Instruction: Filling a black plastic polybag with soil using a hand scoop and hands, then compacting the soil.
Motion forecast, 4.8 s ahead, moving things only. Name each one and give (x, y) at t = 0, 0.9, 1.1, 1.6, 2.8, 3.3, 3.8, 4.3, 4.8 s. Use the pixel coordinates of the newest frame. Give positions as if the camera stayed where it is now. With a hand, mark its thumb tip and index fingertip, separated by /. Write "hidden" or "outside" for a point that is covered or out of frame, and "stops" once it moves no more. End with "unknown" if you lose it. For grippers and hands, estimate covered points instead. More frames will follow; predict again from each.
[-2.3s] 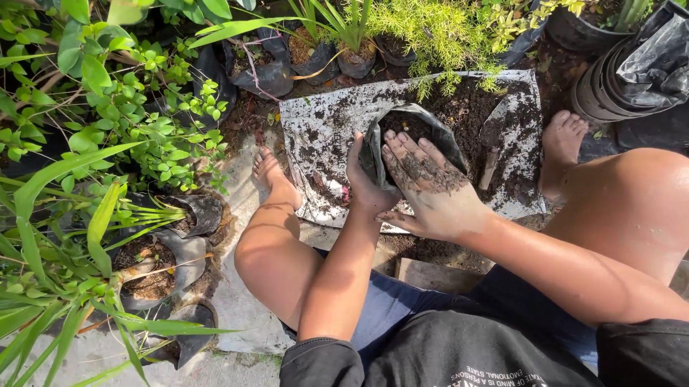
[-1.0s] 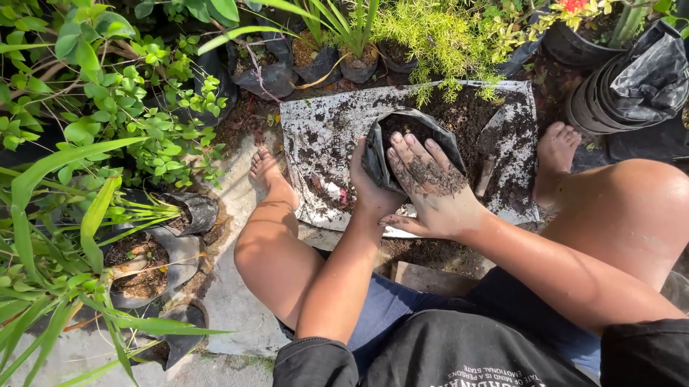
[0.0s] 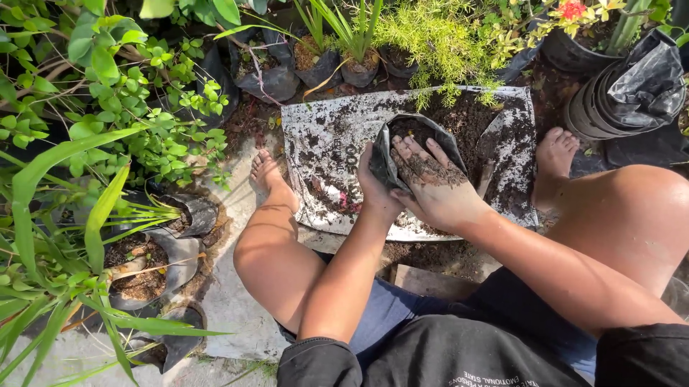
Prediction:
left hand: (368, 140)/(394, 130) (376, 143)/(398, 134) (375, 142)/(398, 132) (375, 137)/(398, 131) (353, 133)/(406, 110) (359, 137)/(396, 115) (366, 136)/(404, 115) (366, 135)/(401, 121) (361, 143)/(392, 136)
right hand: (386, 189)/(393, 158) (384, 208)/(398, 150) (386, 208)/(400, 151) (388, 194)/(396, 155) (389, 207)/(390, 161) (384, 220)/(389, 175) (435, 144)/(429, 127) (445, 149)/(446, 136) (494, 120)/(497, 98)

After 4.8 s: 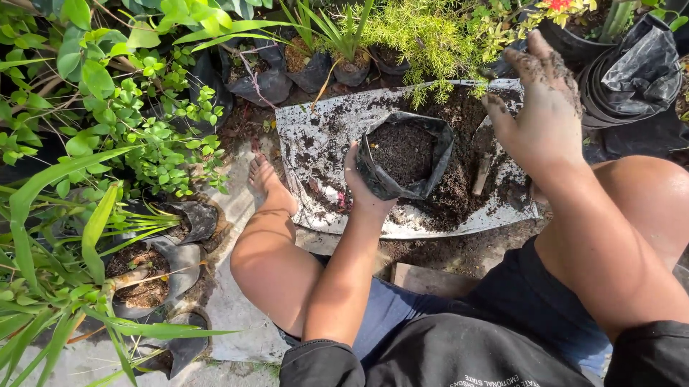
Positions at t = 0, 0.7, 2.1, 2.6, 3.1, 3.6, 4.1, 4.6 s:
left hand: (354, 145)/(384, 137) (352, 135)/(388, 127) (360, 139)/(387, 128) (360, 140)/(388, 132) (397, 173)/(370, 142) (364, 140)/(390, 131) (363, 140)/(387, 135) (345, 136)/(385, 139)
right hand: (484, 117)/(486, 95) (380, 219)/(383, 162) (382, 217)/(385, 157) (379, 218)/(385, 164) (386, 216)/(390, 163) (384, 219)/(388, 164) (387, 207)/(389, 166) (416, 197)/(404, 186)

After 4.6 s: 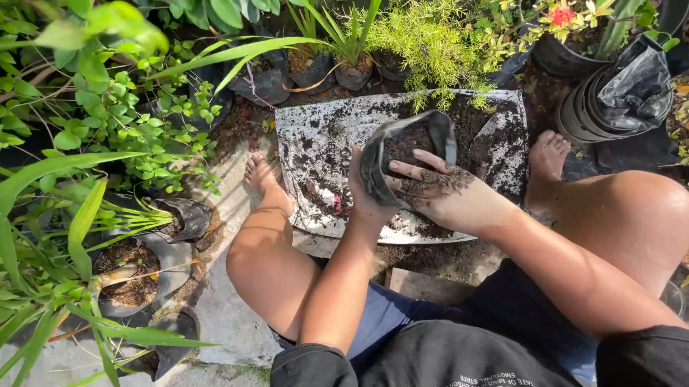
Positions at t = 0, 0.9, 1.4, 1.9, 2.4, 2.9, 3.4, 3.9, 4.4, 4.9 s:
black plastic polybag of soil: (407, 158) (397, 166) (401, 168) (401, 164) (406, 140) (418, 137) (416, 157) (409, 161) (404, 158) (415, 155)
left hand: (344, 140)/(384, 144) (334, 141)/(375, 125) (343, 139)/(389, 130) (347, 142)/(391, 133) (342, 137)/(385, 117) (367, 151)/(391, 134) (377, 152)/(409, 139) (365, 152)/(388, 140) (365, 149)/(391, 136) (365, 147)/(391, 137)
right hand: (413, 203)/(402, 191) (406, 201)/(391, 198) (374, 228)/(378, 174) (380, 213)/(383, 167) (430, 192)/(390, 163) (407, 187)/(400, 155) (414, 207)/(407, 162) (389, 214)/(391, 165) (401, 206)/(401, 154) (378, 220)/(387, 160)

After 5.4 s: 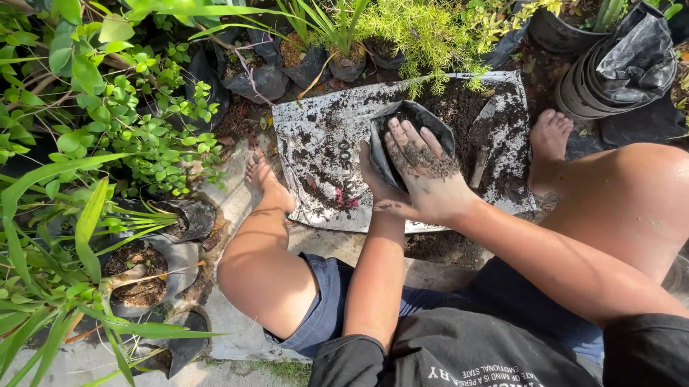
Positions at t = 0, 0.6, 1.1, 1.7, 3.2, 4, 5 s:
black plastic polybag of soil: (411, 143) (399, 135) (447, 115) (440, 113) stops
left hand: (359, 137)/(390, 125) (361, 135)/(383, 121) (380, 102)/(384, 93) (465, 147)/(457, 117) (478, 169)/(454, 122) (477, 170)/(460, 116) (475, 171)/(456, 104)
right hand: (375, 206)/(384, 148) (408, 172)/(407, 117) (469, 77)/(429, 85) (483, 85)/(440, 93) (494, 92)/(448, 94) (488, 95)/(441, 97) (481, 99)/(431, 100)

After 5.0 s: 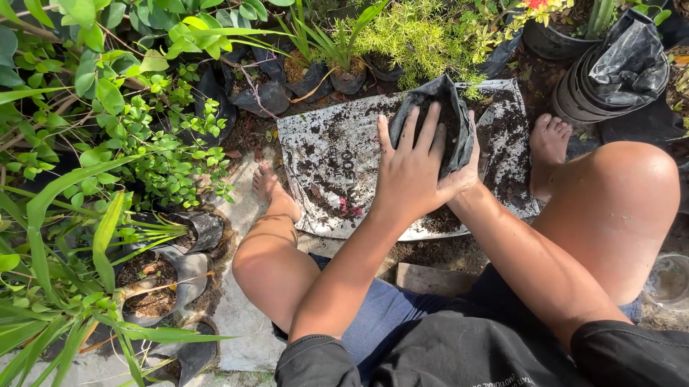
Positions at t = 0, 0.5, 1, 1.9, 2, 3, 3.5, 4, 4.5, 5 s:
black plastic polybag of soil: (434, 125) (436, 123) (431, 129) (427, 138) (426, 138) (420, 143) (421, 142) (429, 139) (410, 139) (406, 153)
left hand: (472, 180)/(450, 117) (470, 181)/(444, 123) (470, 182)/(435, 120) (443, 166)/(414, 127) (442, 166)/(414, 127) (440, 161)/(407, 118) (442, 161)/(410, 123) (383, 140)/(369, 117) (362, 134)/(366, 139) (358, 137)/(390, 136)
right hand: (475, 111)/(427, 114) (476, 110)/(428, 113) (475, 110)/(425, 113) (470, 118)/(418, 120) (469, 118)/(418, 120) (464, 119)/(410, 123) (458, 120)/(411, 123) (443, 110)/(401, 120) (421, 112)/(390, 132) (422, 101)/(416, 116)

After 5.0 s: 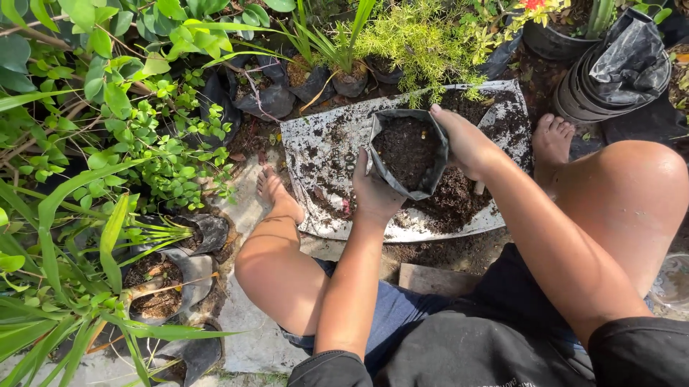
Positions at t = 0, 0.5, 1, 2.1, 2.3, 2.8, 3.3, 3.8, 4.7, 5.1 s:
black plastic polybag of soil: (407, 152) (376, 117) (400, 139) (395, 136) (395, 128) (414, 144) (430, 151) (422, 153) (422, 149) (425, 147)
left hand: (359, 136)/(391, 136) (317, 96)/(346, 114) (354, 121)/(390, 121) (349, 119)/(384, 113) (343, 117)/(381, 115) (364, 120)/(396, 122) (373, 130)/(408, 123) stops
right hand: (422, 100)/(416, 116) (408, 106)/(410, 84) (421, 98)/(423, 99) (410, 120)/(424, 72) (397, 167)/(389, 145) (409, 132)/(400, 144) (408, 152)/(415, 161) (409, 143)/(414, 154) (405, 152)/(417, 156) (406, 150)/(418, 153)

